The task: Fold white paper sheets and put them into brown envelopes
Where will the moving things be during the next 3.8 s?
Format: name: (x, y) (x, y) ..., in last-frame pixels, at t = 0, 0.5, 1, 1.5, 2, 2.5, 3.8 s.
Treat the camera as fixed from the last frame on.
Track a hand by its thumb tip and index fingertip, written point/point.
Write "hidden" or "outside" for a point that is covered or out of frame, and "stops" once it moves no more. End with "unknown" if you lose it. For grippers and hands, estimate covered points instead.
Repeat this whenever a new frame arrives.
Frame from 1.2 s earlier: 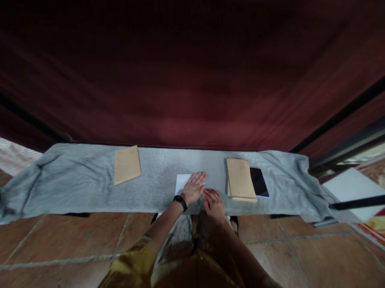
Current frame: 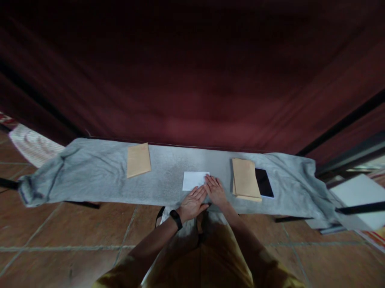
left hand: (208, 206)/(209, 192) (193, 201)/(191, 187) (184, 193)/(189, 187) (185, 188)/(189, 187) (188, 181)/(185, 177) (188, 187)/(192, 178) (209, 188)/(211, 179)
right hand: (206, 187)/(204, 179) (207, 183)/(207, 174) (205, 192)/(205, 182) (208, 191)/(204, 184) (212, 179)/(211, 180) (212, 181)/(212, 176) (208, 200)/(208, 188)

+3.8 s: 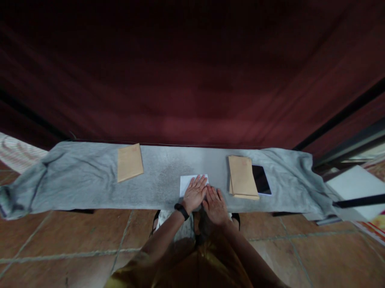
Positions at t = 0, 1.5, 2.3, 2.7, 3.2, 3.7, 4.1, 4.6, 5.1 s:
folded white paper sheet: (194, 185) (195, 185) (195, 186) (195, 186) (198, 172) (194, 185) stops
left hand: (205, 188)/(207, 179) (194, 190)/(189, 177) (195, 190)/(190, 178) (191, 182)/(193, 176) (191, 182)/(194, 179) (191, 198)/(196, 190) (202, 194)/(201, 183) (197, 195)/(196, 182) (192, 194)/(192, 182)
right hand: (204, 201)/(204, 189) (200, 189)/(203, 178) (203, 206)/(203, 193) (203, 205)/(203, 193) (217, 192)/(217, 183) (200, 198)/(199, 187) (202, 200)/(198, 190) (202, 196)/(201, 186) (194, 189)/(194, 179)

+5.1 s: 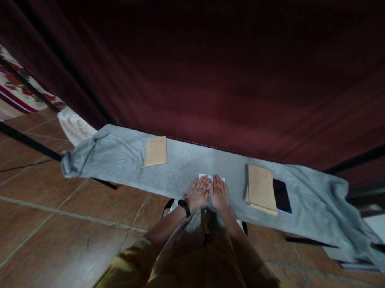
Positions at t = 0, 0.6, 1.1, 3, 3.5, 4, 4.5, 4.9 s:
brown envelope: (156, 151) (156, 151) (156, 151) (196, 211) (205, 213) (200, 212) (186, 212) (181, 208)
left hand: (208, 191)/(210, 181) (189, 181)/(189, 171) (149, 168)/(154, 165) (209, 225)/(219, 207) (195, 227)/(207, 205) (195, 223)/(208, 204) (182, 226)/(185, 202) (178, 222)/(180, 199)
right hand: (211, 187)/(212, 178) (207, 188)/(214, 178) (207, 188)/(214, 178) (218, 220)/(215, 220) (223, 223)/(217, 217) unknown

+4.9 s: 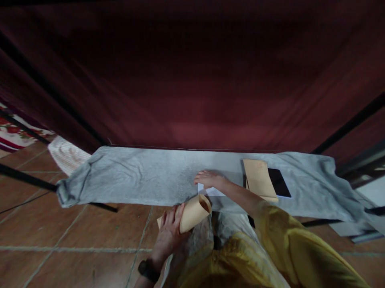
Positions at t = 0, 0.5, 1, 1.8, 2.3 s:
folded white paper sheet: (211, 187) (218, 185) (222, 186) (221, 199) (220, 201)
brown envelope: (186, 215) (182, 214) (187, 211) (193, 211) (197, 212)
left hand: (185, 229)/(183, 205) (182, 227)/(178, 203) (189, 223)/(184, 199) (193, 223)/(190, 198) (199, 226)/(200, 198)
right hand: (204, 187)/(197, 187) (215, 176)/(216, 177) (234, 185)/(232, 186) (224, 197)/(223, 201) (217, 200)/(217, 205)

